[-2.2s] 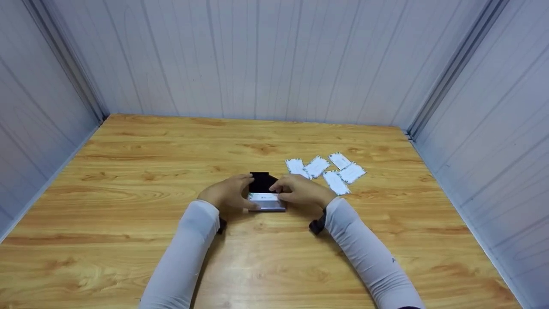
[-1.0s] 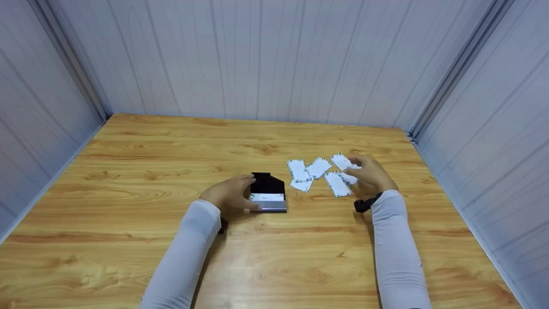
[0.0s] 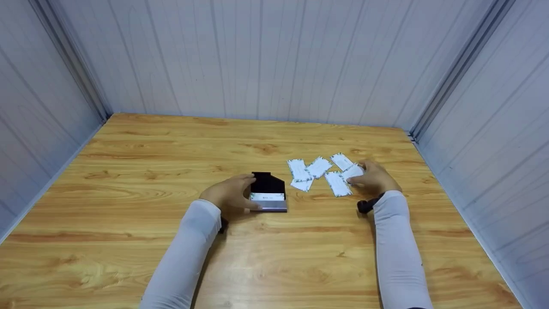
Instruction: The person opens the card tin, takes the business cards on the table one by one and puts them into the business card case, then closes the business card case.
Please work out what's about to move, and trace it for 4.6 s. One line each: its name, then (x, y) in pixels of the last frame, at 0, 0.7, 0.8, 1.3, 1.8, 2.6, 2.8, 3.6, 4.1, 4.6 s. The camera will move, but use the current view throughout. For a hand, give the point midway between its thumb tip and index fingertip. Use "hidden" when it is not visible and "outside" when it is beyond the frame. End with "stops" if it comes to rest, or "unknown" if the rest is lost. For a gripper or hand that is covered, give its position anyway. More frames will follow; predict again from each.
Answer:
white business card with floral border: (353, 174) (354, 173) (355, 172) (351, 167) (338, 167) (313, 165) (303, 170) (278, 181) (270, 188) (268, 191)
right hand: (350, 170) (357, 163) (358, 162) (358, 158) (347, 163) (319, 158) (311, 161) (286, 174) (279, 179) (277, 183)

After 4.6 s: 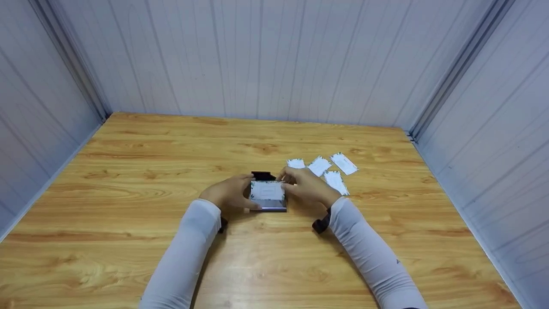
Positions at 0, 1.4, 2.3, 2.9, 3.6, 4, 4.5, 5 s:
right hand: (276, 182) (274, 194) (286, 184) (318, 174) (336, 188) (335, 188) (340, 187) (339, 179)

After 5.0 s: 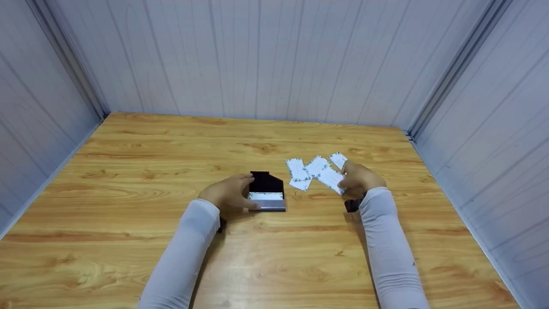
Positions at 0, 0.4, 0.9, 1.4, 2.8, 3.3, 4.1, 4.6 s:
white business card with floral border: (332, 179) (333, 177) (326, 171) (310, 168) (267, 190) (267, 191) (266, 195) (266, 196)
right hand: (338, 179) (340, 173) (334, 168) (318, 165) (276, 182) (276, 184) (275, 191) (274, 194)

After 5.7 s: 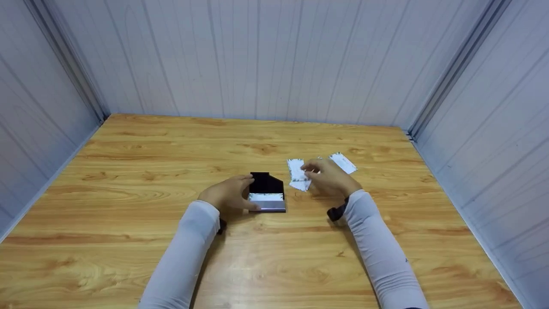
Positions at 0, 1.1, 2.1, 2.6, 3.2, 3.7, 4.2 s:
white business card with floral border: (343, 163) (343, 163) (342, 168) (342, 165) (341, 160) (325, 159) (309, 160)
right hand: (300, 170) (345, 166) (344, 170) (344, 169) (349, 157) (333, 154) (317, 155)

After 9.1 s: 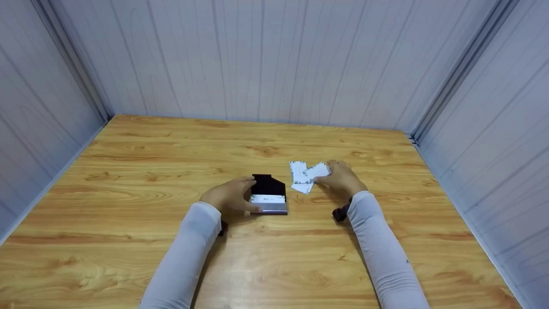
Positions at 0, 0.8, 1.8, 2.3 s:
white business card with floral border: (318, 172) (320, 171) (322, 169) (318, 160)
right hand: (318, 169) (321, 167) (334, 163) (328, 155)

